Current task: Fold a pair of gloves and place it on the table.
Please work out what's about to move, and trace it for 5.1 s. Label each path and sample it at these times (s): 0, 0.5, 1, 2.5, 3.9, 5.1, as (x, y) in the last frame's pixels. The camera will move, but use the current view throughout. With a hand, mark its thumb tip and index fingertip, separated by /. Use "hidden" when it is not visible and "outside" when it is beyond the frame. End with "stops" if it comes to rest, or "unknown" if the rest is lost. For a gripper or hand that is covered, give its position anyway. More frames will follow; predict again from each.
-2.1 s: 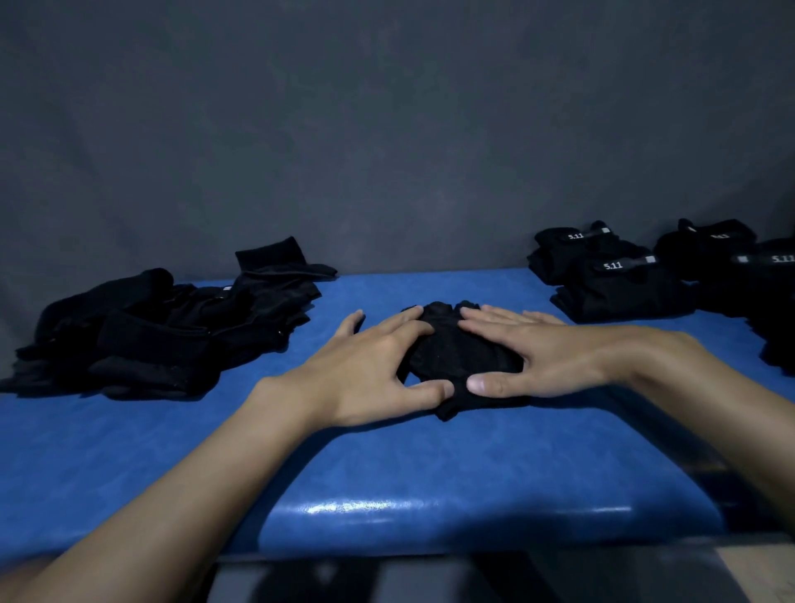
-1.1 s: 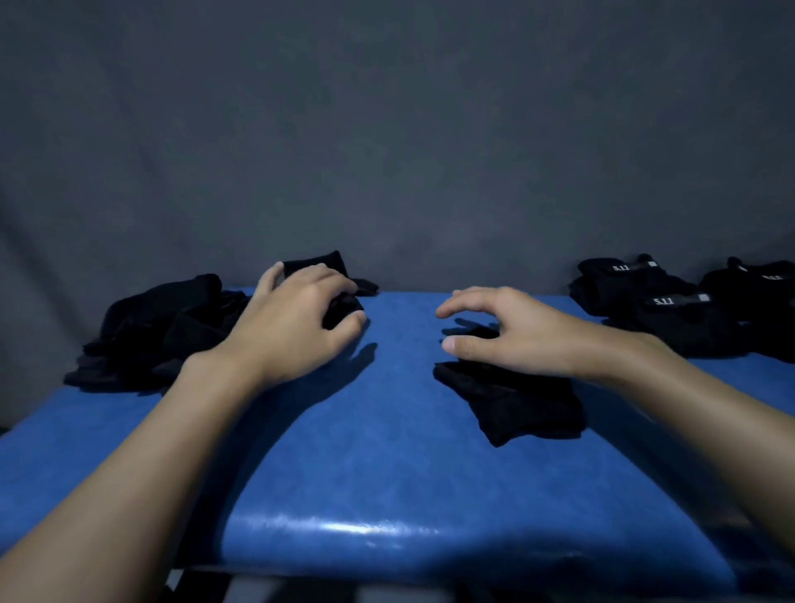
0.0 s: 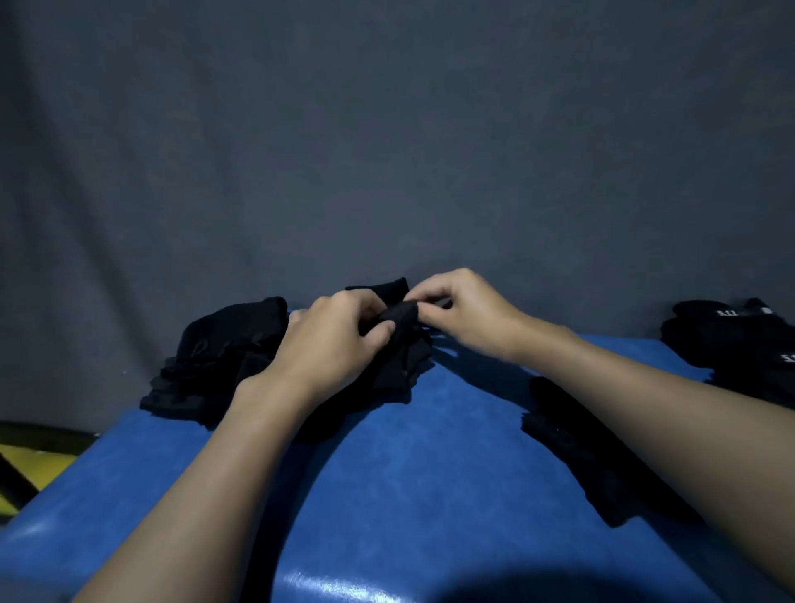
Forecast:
black fingerless glove: (596, 458) (596, 458) (596, 458) (596, 458) (596, 458) (649, 499)
black fingerless glove with 5.11 strap: (391, 348) (447, 323) (511, 342) (725, 412) (767, 488) outside
left hand: (394, 319)/(387, 316) (443, 294)/(440, 286) (433, 287)/(453, 315) (514, 306)/(505, 296) (589, 418)/(573, 378) (656, 532)/(637, 468)
right hand: (413, 307)/(401, 314) (444, 256)/(433, 265) (496, 307)/(488, 303) (597, 328)/(624, 273) (648, 424)/(642, 392) (702, 528)/(666, 474)

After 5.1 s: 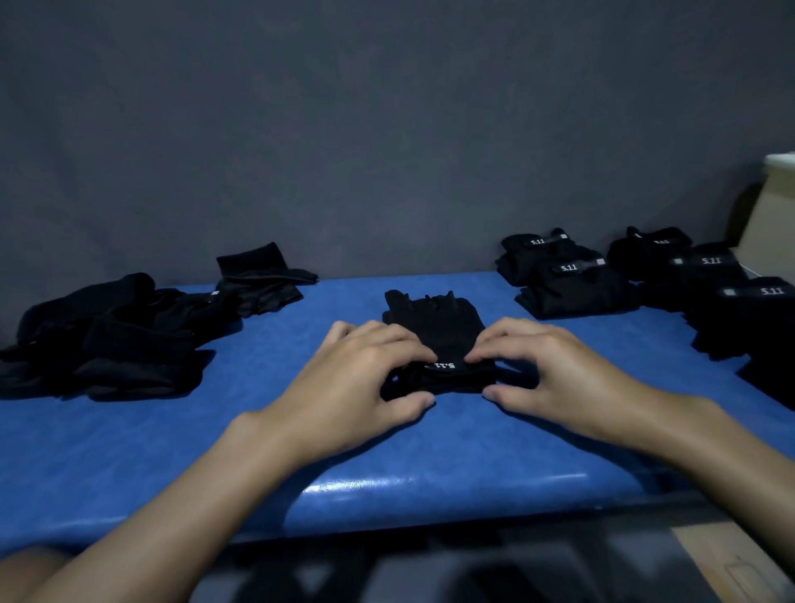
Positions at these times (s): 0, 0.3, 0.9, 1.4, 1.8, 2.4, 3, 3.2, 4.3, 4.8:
black fingerless glove: (447, 380) (449, 376) (451, 387) (451, 387) (451, 387) (450, 389) (449, 386) (451, 386) (438, 351) (434, 351)
left hand: (437, 397)/(438, 359) (433, 383)/(437, 362) (413, 341)/(402, 313) (422, 346)/(416, 306) (425, 366)/(421, 323) (428, 373)/(410, 316) (424, 403)/(435, 354) (425, 404)/(433, 359) (413, 312)/(403, 296) (400, 314)/(380, 296)
right hand: (479, 392)/(458, 360) (479, 373)/(471, 369) (461, 334)/(461, 318) (460, 322)/(448, 310) (454, 354)/(446, 322) (465, 360)/(447, 336) (484, 395)/(470, 371) (491, 393)/(467, 364) (460, 321)/(455, 314) (449, 316)/(465, 291)

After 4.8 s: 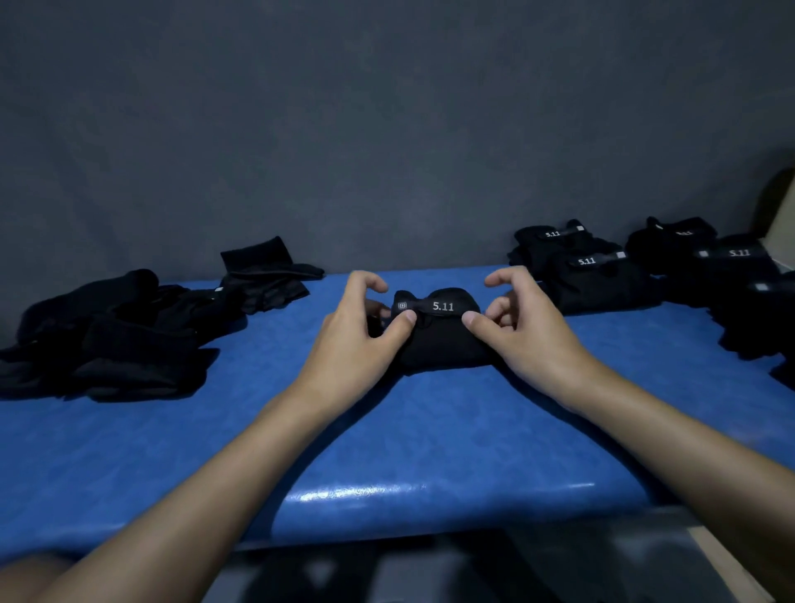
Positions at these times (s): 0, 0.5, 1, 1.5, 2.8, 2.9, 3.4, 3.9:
black fingerless glove: (445, 348) (467, 350) (593, 357) (614, 340) (583, 326) (577, 320) (643, 327) (643, 327)
black fingerless glove with 5.11 strap: (442, 328) (464, 336) (582, 344) (603, 328) (581, 312) (577, 309) (640, 318) (640, 318)
left hand: (410, 311)/(389, 292) (446, 351)/(418, 328) (607, 361)/(564, 327) (643, 338)/(607, 313) (601, 320)/(579, 276) (583, 316)/(559, 273) (362, 297)/(347, 287) (273, 294)/(267, 283)
right hand: (461, 313)/(478, 286) (488, 373)/(480, 306) (632, 380)/(631, 301) (667, 370)/(672, 307) (630, 322)/(641, 268) (606, 318)/(614, 264) (409, 304)/(405, 270) (292, 284)/(287, 267)

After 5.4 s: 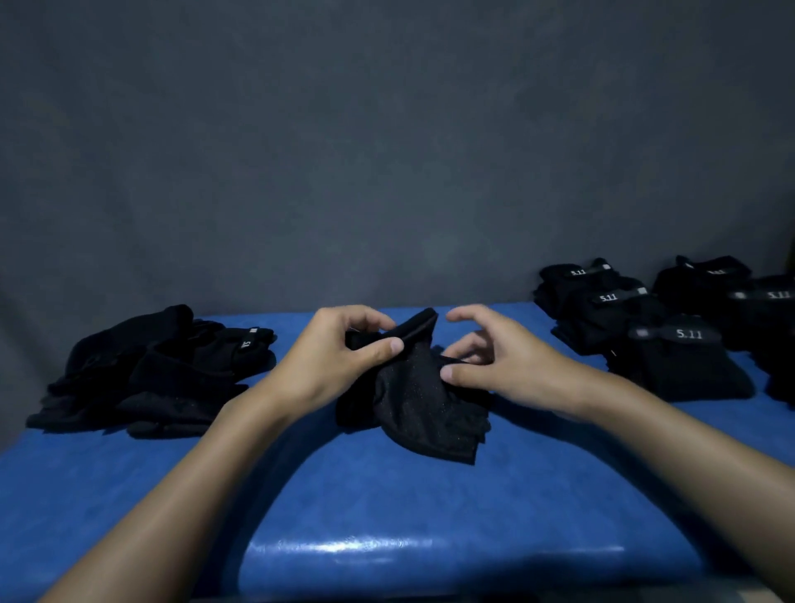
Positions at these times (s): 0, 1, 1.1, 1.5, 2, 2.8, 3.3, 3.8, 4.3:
black fingerless glove: (416, 392) (421, 398) (424, 391) (440, 390) (433, 384) (416, 390) (411, 388) (398, 382) (398, 382)
left hand: (400, 343)/(397, 333) (392, 370)/(384, 342) (394, 369)/(386, 345) (394, 378)/(389, 377) (380, 397)/(392, 367) (401, 397)/(405, 376) (398, 368)/(401, 337) (408, 399)/(395, 346) (406, 408)/(396, 344)
right hand: (439, 374)/(440, 320) (455, 386)/(455, 358) (462, 375)/(465, 364) (469, 364)/(484, 363) (483, 382)/(468, 357) (437, 369)/(446, 350) (420, 404)/(421, 347) (423, 409)/(441, 334) (432, 411)/(428, 351)

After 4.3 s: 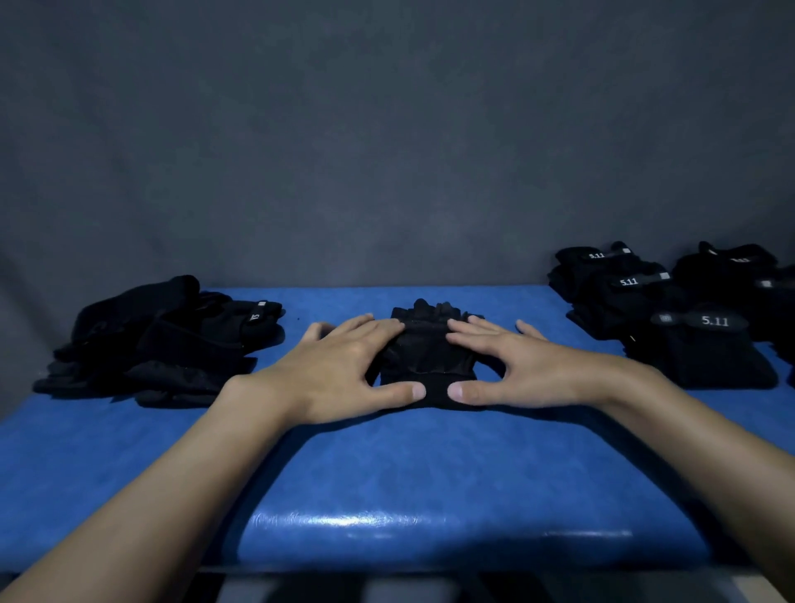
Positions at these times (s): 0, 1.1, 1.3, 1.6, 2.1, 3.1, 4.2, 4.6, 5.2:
black fingerless glove with 5.11 strap: (190, 366) (190, 366) (190, 366) (187, 368) (236, 322) (383, 271) (428, 358) (436, 354) (431, 328)
left hand: (421, 387)/(408, 323) (223, 307)/(230, 293) (192, 331)/(204, 310) (191, 336)/(191, 334) (239, 283)/(222, 240) (348, 243)/(357, 225) (392, 324)/(406, 290) (395, 338)/(413, 293) (404, 313)/(411, 274)
right hand: (446, 391)/(441, 331) (297, 336)/(300, 319) (236, 347)/(243, 326) (220, 351)/(223, 346) (292, 270)/(290, 275) (422, 248)/(415, 230) (454, 344)/(446, 314) (461, 337)/(448, 311) (448, 344)/(450, 294)

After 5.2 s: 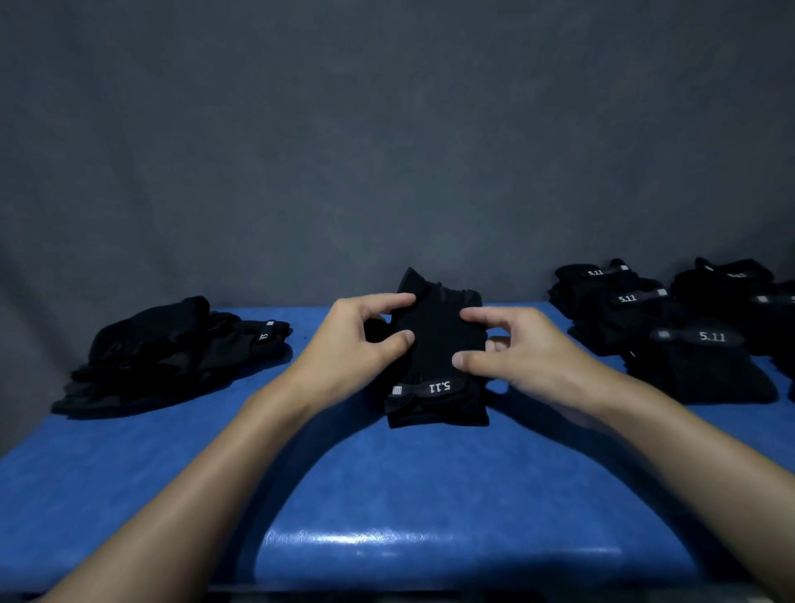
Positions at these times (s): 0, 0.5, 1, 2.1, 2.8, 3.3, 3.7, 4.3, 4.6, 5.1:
black fingerless glove: (441, 415) (441, 415) (441, 415) (441, 415) (441, 415) (441, 415) (441, 415) (456, 411) (449, 406) (445, 383)
black fingerless glove with 5.11 strap: (435, 346) (436, 356) (436, 358) (441, 359) (445, 362) (444, 361) (446, 364) (450, 363) (448, 361) (445, 369)
left hand: (408, 331)/(414, 293) (415, 359)/(414, 320) (422, 358)/(410, 323) (405, 351)/(415, 342) (409, 356)/(419, 338) (422, 357)/(434, 339) (425, 381)/(429, 351) (428, 407)/(435, 366) (422, 428)/(438, 370) (421, 370)/(417, 376)
right hand: (451, 361)/(453, 311) (458, 341)/(448, 347) (443, 377)/(461, 327) (476, 343)/(460, 337) (471, 360)/(475, 342) (459, 357)/(447, 345) (460, 385)/(449, 343) (488, 417)/(466, 391) (482, 403)/(466, 391) (479, 392)/(463, 381)

